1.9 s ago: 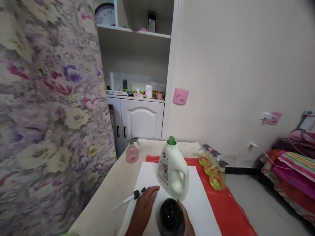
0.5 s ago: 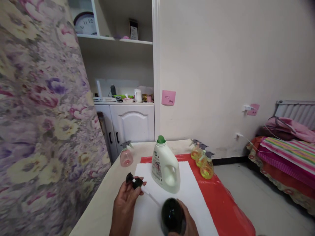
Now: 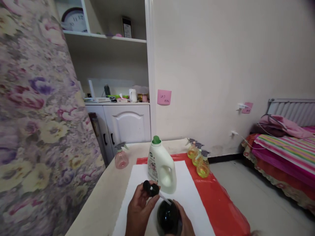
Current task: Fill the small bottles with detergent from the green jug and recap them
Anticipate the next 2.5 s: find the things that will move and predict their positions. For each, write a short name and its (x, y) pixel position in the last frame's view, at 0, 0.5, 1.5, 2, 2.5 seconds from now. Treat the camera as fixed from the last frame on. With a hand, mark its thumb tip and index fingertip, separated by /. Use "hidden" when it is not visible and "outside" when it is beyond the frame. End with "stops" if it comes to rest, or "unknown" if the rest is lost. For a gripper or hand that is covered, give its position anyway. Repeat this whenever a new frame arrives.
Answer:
black pump head with tube: (153, 189) (165, 195) (166, 202) stops
left hand: (157, 194)/(151, 185) (168, 202)/(166, 189) (167, 209)/(166, 194) (168, 208)/(169, 196) (169, 207)/(170, 199)

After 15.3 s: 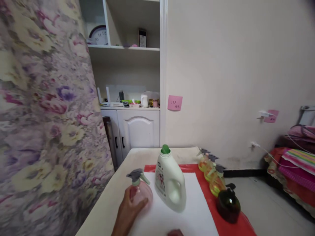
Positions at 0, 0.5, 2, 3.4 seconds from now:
clear pink bottle: (141, 197) outside outside outside
grey and green spray head: (137, 176) (172, 203) (161, 212) (144, 209)
left hand: (145, 196)/(136, 185) outside/(171, 216) (163, 223)/(166, 212) (148, 216)/(150, 208)

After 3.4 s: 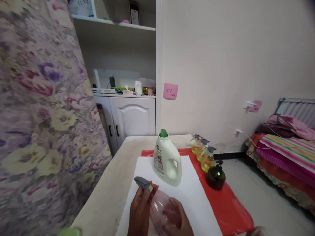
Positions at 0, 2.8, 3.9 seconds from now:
clear pink bottle: (165, 213) (172, 209) (162, 209)
grey and green spray head: (144, 184) (137, 182) (137, 182)
left hand: (149, 188)/(149, 183) (148, 185)/(150, 181) (165, 194)/(167, 189)
right hand: (167, 228)/(170, 201) (176, 221)/(174, 195) (181, 202)/(181, 187)

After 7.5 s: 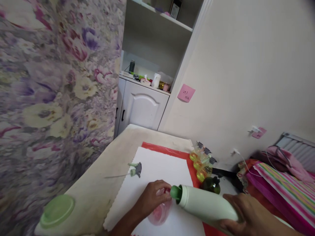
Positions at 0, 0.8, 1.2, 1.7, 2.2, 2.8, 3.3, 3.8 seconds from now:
right hand: (224, 221)/(222, 215) (223, 219)/(225, 216) (224, 217)/(223, 212) (225, 217)/(224, 212) (224, 216)/(223, 210) stops

